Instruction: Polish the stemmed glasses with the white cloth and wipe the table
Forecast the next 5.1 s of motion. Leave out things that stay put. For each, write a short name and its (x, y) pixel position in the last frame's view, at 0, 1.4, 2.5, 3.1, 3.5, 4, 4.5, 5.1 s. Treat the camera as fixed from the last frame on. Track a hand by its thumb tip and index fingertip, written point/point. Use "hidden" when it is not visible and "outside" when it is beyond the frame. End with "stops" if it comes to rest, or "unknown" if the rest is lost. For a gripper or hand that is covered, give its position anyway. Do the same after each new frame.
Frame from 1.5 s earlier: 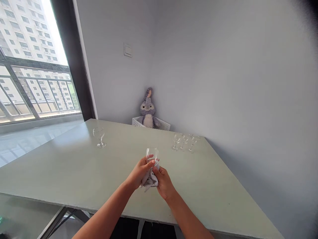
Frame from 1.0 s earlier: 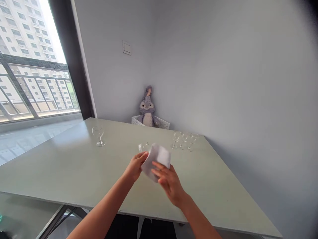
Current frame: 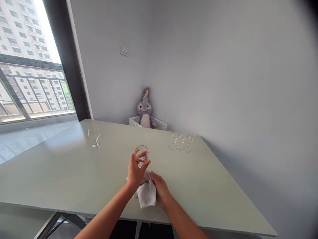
white cloth: (147, 191) (148, 197) (148, 194) (164, 170) (156, 181) (163, 187) (163, 188) (163, 192)
clear stemmed glass: (142, 157) (191, 147) stops
clear stemmed glass: (95, 138) (95, 138) hidden (153, 157) (153, 166) (156, 176) (153, 179) (157, 174)
left hand: (149, 160)/(140, 150) (150, 166)/(151, 163) unknown
right hand: (152, 171)/(147, 179) (190, 153)/(190, 153) (153, 175)/(154, 180) (165, 160)/(166, 153) (156, 175)/(152, 172) (163, 185)/(160, 184) (162, 189)/(159, 188) (165, 184)/(161, 183)

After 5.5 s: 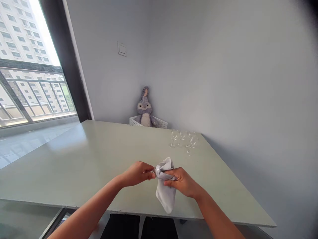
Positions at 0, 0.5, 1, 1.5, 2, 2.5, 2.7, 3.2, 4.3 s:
white cloth: (166, 186) (165, 186) (169, 164) (157, 160) (155, 163) (150, 181) (162, 158) (154, 170) (149, 188)
clear stemmed glass: (156, 172) (157, 166) (156, 168) (155, 173) (159, 157) (148, 158) (143, 160) (145, 156) (175, 142)
left hand: (156, 176)/(153, 176) (156, 172)/(154, 172) (154, 172)/(150, 179) (153, 175)/(153, 175) (151, 166)/(154, 155) (151, 160)/(151, 155) (147, 158)/(146, 156) (146, 155)/(149, 157) (156, 159)/(152, 149)
right hand: (165, 183)/(162, 182) (164, 176)/(162, 174) (172, 169)/(164, 166) (158, 162)/(157, 169) (158, 163)/(152, 160) (156, 164)/(153, 168) (158, 168)/(154, 167) (158, 166)/(157, 161) (172, 151)/(172, 155)

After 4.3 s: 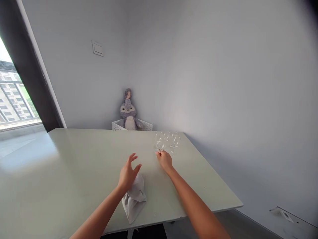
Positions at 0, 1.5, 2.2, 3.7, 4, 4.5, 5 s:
white cloth: (134, 198) (136, 194) (133, 182) (27, 167) (8, 181) (49, 183) (123, 176)
left hand: (140, 165)/(136, 154) (126, 181)/(134, 177) (128, 183)/(134, 171) (51, 161)/(48, 158) (40, 167)/(29, 168) (73, 173)/(66, 169) (137, 176)/(134, 166)
right hand: (157, 153)/(157, 158) (147, 186)/(146, 187) (156, 167)/(149, 163) (154, 170)/(152, 173) (153, 170)/(152, 173) (154, 171)/(151, 174) (156, 167)/(153, 168)

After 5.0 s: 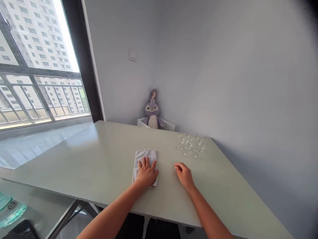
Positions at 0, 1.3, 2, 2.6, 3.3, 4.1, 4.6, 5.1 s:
white cloth: (145, 167) (164, 146) (166, 186) (166, 182) (173, 178) (177, 177) (184, 176) (183, 176)
clear stemmed glass: (180, 141) (180, 141) (180, 141) (180, 141) (180, 141) (180, 141) (180, 140) (168, 142)
left hand: (157, 170)/(155, 161) (151, 156)/(151, 153) (159, 161)/(157, 161) (159, 157)/(157, 159) (155, 152)/(154, 156) (169, 151)/(168, 148) (183, 145)/(178, 138) (169, 149)/(167, 143)
right hand: (177, 166)/(174, 167) (161, 144)/(165, 140) (173, 176)/(168, 170) (192, 189)/(184, 187) (202, 185)/(198, 178) (175, 165)/(174, 166) (186, 162)/(185, 162) (185, 162)/(185, 162)

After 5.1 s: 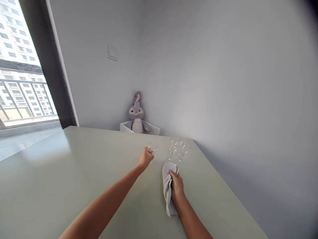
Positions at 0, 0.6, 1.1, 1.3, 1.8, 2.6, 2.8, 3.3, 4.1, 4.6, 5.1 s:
white cloth: (168, 186) (141, 189) (149, 199) (151, 198) (154, 197) (155, 185) (168, 176) (155, 182) (144, 188) (140, 191) (149, 191)
clear stemmed glass: (152, 149) (135, 173) (147, 181) (146, 187) (148, 186) (143, 191) (141, 181) (149, 187) (143, 172) (140, 165) (106, 147)
left hand: (153, 156)/(152, 151) (137, 177)/(139, 163) (141, 183)/(147, 174) (144, 194)/(147, 182) (147, 192)/(149, 184) (141, 190)/(140, 200) (140, 184)/(141, 189) (144, 193)/(148, 182) (146, 176)/(144, 166) (142, 170)/(137, 160) (111, 146)/(106, 142)
right hand: (170, 170)/(170, 169) (142, 188)/(138, 179) (147, 186)/(143, 186) (149, 199)/(145, 194) (152, 199)/(147, 193) (156, 195)/(151, 197) (164, 184)/(160, 173) (156, 174)/(151, 176) (147, 180)/(144, 181) (145, 180)/(141, 184) (155, 184)/(153, 186)

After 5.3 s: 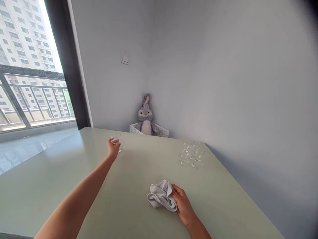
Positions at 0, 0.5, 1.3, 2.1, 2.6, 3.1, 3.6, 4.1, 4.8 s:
white cloth: (162, 196) (162, 196) (176, 191) (174, 179) (160, 165) (162, 168) (163, 169) (161, 170) (158, 174)
clear stemmed glass: (184, 155) (184, 155) (184, 156) (156, 161) (152, 165) (155, 169) (156, 169) (151, 169) (151, 170)
left hand: (121, 143)/(115, 139) (119, 146)/(110, 141) (188, 161)/(183, 153) (152, 166)/(153, 163) (149, 168)/(150, 160) (154, 171)/(155, 163) (154, 172)/(155, 163) (149, 172)/(151, 164) (151, 176)/(150, 162)
right hand: (169, 188)/(166, 190) (168, 189)/(165, 190) (186, 183)/(183, 186) (179, 164)/(176, 168) (156, 173)/(152, 167) (159, 178)/(157, 172) (159, 180)/(157, 173) (158, 180)/(151, 168) (163, 174)/(156, 168)

